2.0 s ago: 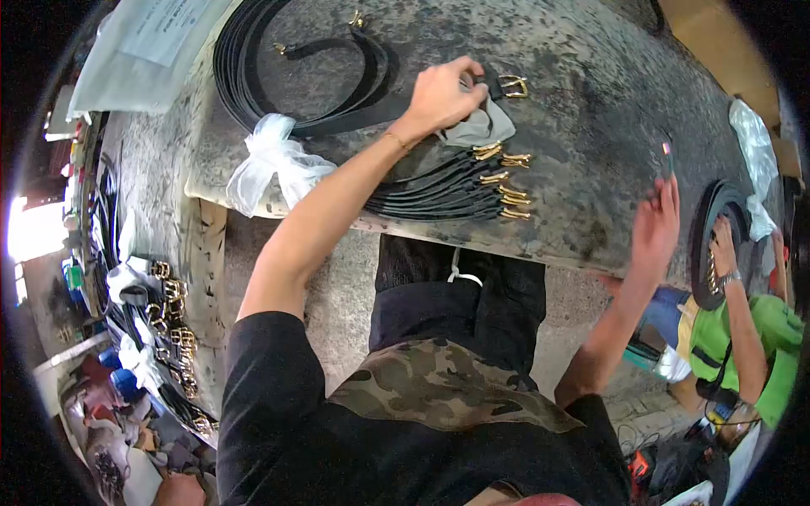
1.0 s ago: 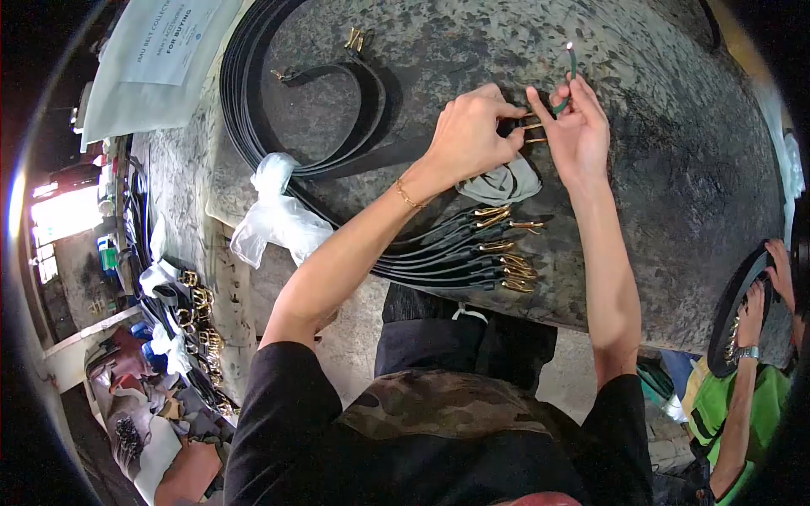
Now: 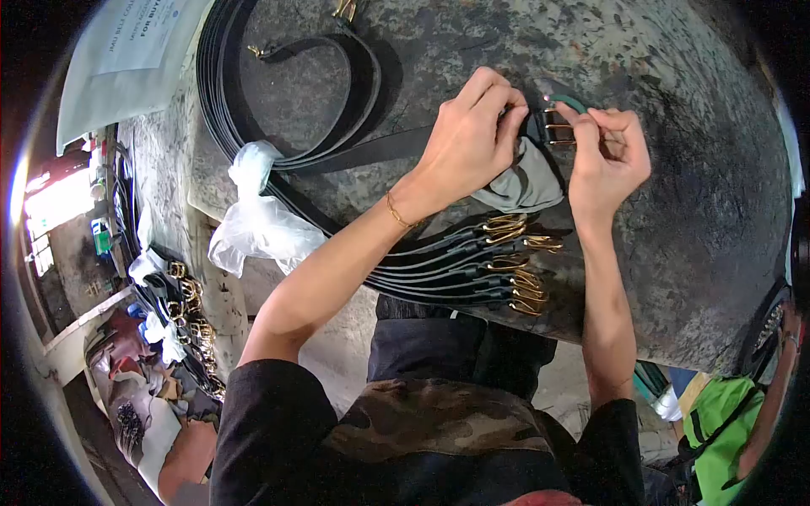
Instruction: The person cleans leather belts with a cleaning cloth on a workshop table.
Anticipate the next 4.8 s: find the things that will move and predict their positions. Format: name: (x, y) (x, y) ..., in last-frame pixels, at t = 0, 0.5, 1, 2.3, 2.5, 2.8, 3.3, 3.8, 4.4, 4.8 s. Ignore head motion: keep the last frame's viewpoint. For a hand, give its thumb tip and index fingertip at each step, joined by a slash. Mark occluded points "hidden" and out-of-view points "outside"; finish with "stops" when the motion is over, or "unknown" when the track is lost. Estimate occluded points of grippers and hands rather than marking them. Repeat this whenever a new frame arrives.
grey cleaning cloth: (525, 180) (519, 180) (520, 179) (551, 164) (551, 164) (549, 160) (455, 212) (460, 202) stops
curved green stick with a glowing tip: (573, 104) (564, 120) (564, 122) (616, 93) (616, 92) (612, 93) (605, 92) (545, 113) (535, 126) (550, 112)
black leather belt with gold buckle: (392, 145) (392, 145) (395, 143) (389, 148) (385, 151) (380, 153) (355, 165) (356, 156) stops
left hand: (518, 114)/(518, 105) (522, 113)/(515, 107) (518, 116)/(517, 107) (535, 148)/(546, 128) (537, 150)/(542, 121) (528, 142)/(535, 113) (507, 165)/(497, 136) (497, 140)/(496, 133) (494, 141)/(493, 131) (485, 140)/(479, 122)
right hand: (580, 114)/(588, 120) (567, 133)/(577, 141) (563, 130)/(574, 138) (622, 102)/(623, 107) (622, 102)/(622, 103) (619, 103)/(617, 107) (611, 99)/(609, 101) (563, 116)/(570, 127) (547, 128)/(558, 133) (567, 114)/(574, 120)

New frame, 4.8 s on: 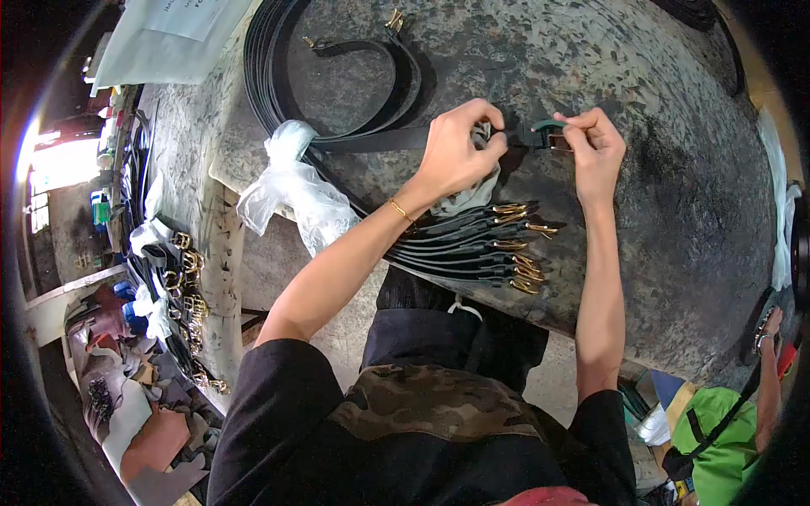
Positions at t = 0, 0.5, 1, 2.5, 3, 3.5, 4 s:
grey cleaning cloth: (473, 190) (520, 165) (497, 185) (506, 182) stops
curved green stick with a glowing tip: (552, 123) (582, 114) (590, 112) (595, 117) (543, 119) (539, 121) (550, 114)
left hand: (500, 139)/(495, 125) (510, 154)/(529, 140) (535, 158)/(521, 112) (523, 143)/(531, 135) (505, 128)/(504, 118) (505, 128)/(504, 118) (507, 140)/(506, 122)
right hand: (565, 125)/(570, 130) (590, 117)/(594, 124) (598, 117)/(602, 130) (606, 117)/(609, 128) (554, 124)/(560, 130) (549, 127)/(557, 133) (562, 119)/(567, 125)

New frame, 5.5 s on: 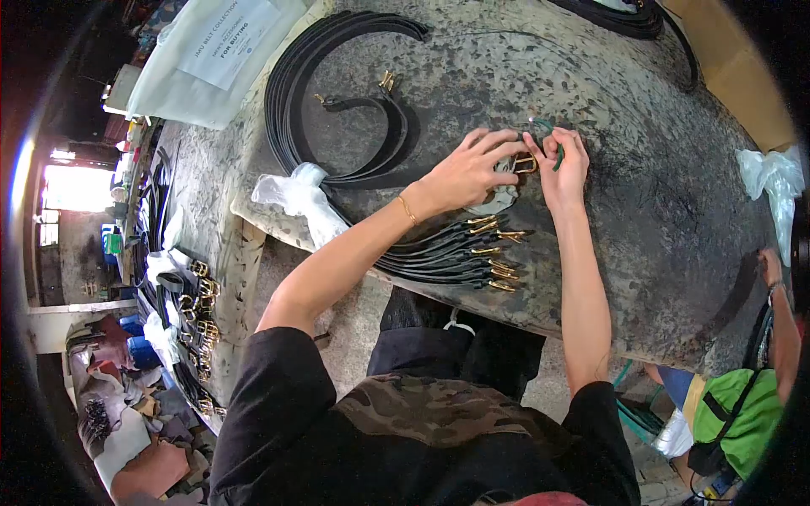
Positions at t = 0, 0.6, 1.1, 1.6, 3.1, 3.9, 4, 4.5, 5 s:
grey cleaning cloth: (497, 197) (420, 202) (410, 255) (440, 311) (396, 158) (446, 173) stops
curved green stick with a glowing tip: (548, 129) (548, 128) (632, 165) (630, 355) (671, 305) (508, 83) (509, 88) (493, 120) (491, 123)
black leather belt with gold buckle: (402, 178) (453, 170) (445, 226) (437, 218) stops
black leather belt with gold buckle: (402, 142) (402, 142) (402, 142) (402, 142) (358, 176) (370, 169) (376, 168) (383, 162) (382, 163)
left hand: (490, 185)/(513, 175) (431, 166)/(428, 148) (426, 246)/(420, 239) (414, 293)/(449, 248) (420, 121)/(405, 118) (470, 135)/(464, 129) (473, 136)/(470, 131) (465, 132)/(465, 130) (465, 132)/(466, 131)
right hand: (556, 130)/(556, 137) (554, 130)/(554, 133) (634, 181)/(635, 166) (628, 364)/(633, 360) (665, 324)/(669, 320) (513, 93)/(511, 86) (514, 100)/(512, 93) (506, 121)/(506, 119) (502, 124)/(503, 121)

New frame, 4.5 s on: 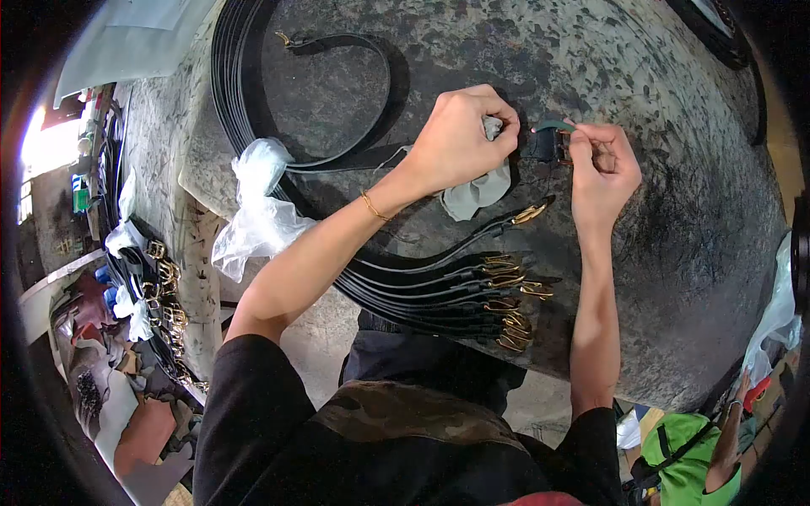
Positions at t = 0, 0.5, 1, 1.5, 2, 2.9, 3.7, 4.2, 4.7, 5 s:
grey cleaning cloth: (477, 187) (477, 189) (486, 190) (503, 193) (502, 193) (487, 187) (510, 199) stops
curved green stick with a glowing tip: (556, 124) (552, 126) (605, 118) (582, 129) (579, 130) (565, 135) (581, 142) (578, 144) (603, 131) (583, 142)
black leather belt with gold buckle: (373, 158) (372, 158) (378, 157) (390, 153) (391, 153) (384, 158) (401, 156) stops
left hand: (509, 129)/(508, 123) (511, 129)/(510, 125) (527, 133)/(526, 121) (535, 136)/(531, 129) (529, 135)/(527, 126) (511, 137)/(510, 131) (538, 143)/(535, 137) (540, 146)/(537, 140) (537, 141)/(535, 132) (533, 131)/(530, 124)
right hand: (576, 133)/(576, 131) (567, 133)/(569, 130) (615, 130)/(615, 132) (593, 135)/(597, 141) (590, 136)/(594, 142) (579, 141)/(582, 145) (601, 137)/(604, 147) (598, 139)/(601, 152) (618, 138)/(622, 146) (605, 142)/(603, 148)

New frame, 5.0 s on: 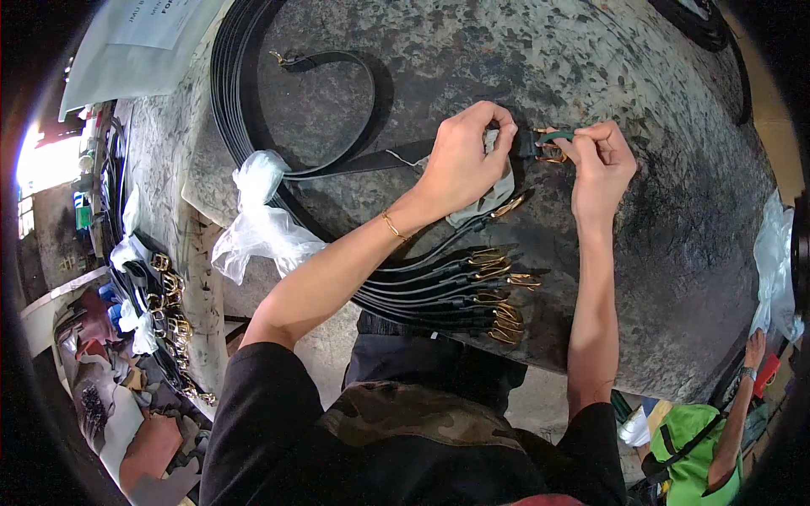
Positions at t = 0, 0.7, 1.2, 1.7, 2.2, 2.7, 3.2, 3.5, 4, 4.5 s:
grey cleaning cloth: (489, 194) (529, 160) (529, 155) (518, 155) (456, 205) (462, 207) (467, 209) (470, 211) (492, 181) (475, 168)
curved green stick with a glowing tip: (558, 134) (601, 121) (600, 123) (599, 124) (594, 120) (594, 119) (602, 128) (663, 247) (638, 399) (628, 381)
black leather belt with gold buckle: (383, 159) (386, 164) (384, 159) (379, 164) (466, 157) (375, 168) (378, 167) (346, 197) (355, 184) (340, 176)
left hand: (508, 128)/(505, 122) (519, 169)/(537, 142) (512, 159)/(527, 127) (508, 167)/(506, 128) (435, 210)/(448, 198) (510, 174)/(533, 154) (502, 176)/(532, 156) (513, 175)/(522, 162) (525, 147)/(524, 135) (503, 139)/(486, 138)
right hand: (579, 132)/(578, 138) (612, 130)/(609, 133) (612, 129)/(611, 138) (609, 129)/(610, 137) (608, 128)/(607, 136) (609, 125)/(607, 134) (612, 124)/(610, 133) (666, 270)/(669, 243) (619, 408)/(629, 404) (619, 393)/(630, 384)

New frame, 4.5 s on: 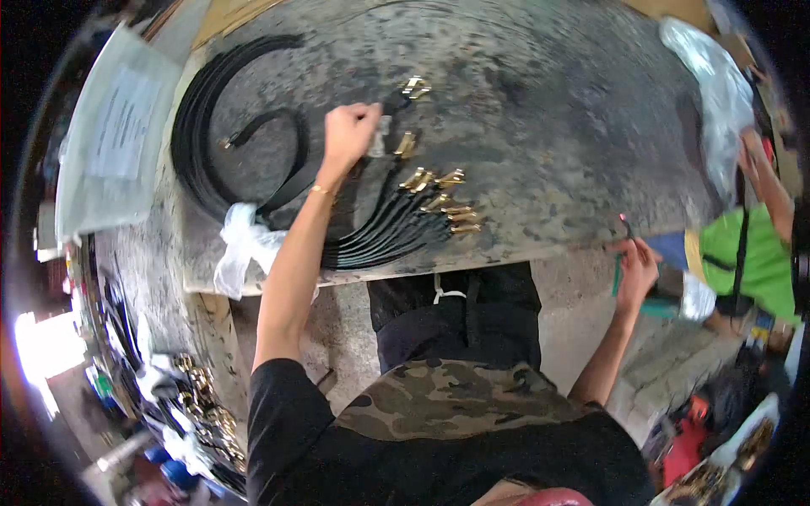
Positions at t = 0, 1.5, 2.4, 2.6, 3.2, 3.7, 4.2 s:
grey cleaning cloth: (377, 137) (398, 123) (391, 117) (393, 119) (390, 132) stops
curved green stick with a glowing tip: (629, 229) (407, 78) (416, 67) (424, 59) (400, 92) stops
black leather belt with gold buckle: (294, 187) (320, 156) (318, 157) (321, 156) (309, 163) stops
left hand: (380, 106)/(374, 116) (385, 92)/(382, 91) (395, 101)/(384, 94) (407, 108)/(393, 96) (380, 121)/(378, 116) stops
right hand: (629, 243)/(634, 232) (416, 78)/(423, 77) (428, 66)/(429, 67) (437, 62)/(436, 60) (409, 89)/(413, 88) (409, 94)/(417, 89) (409, 86)/(417, 86)

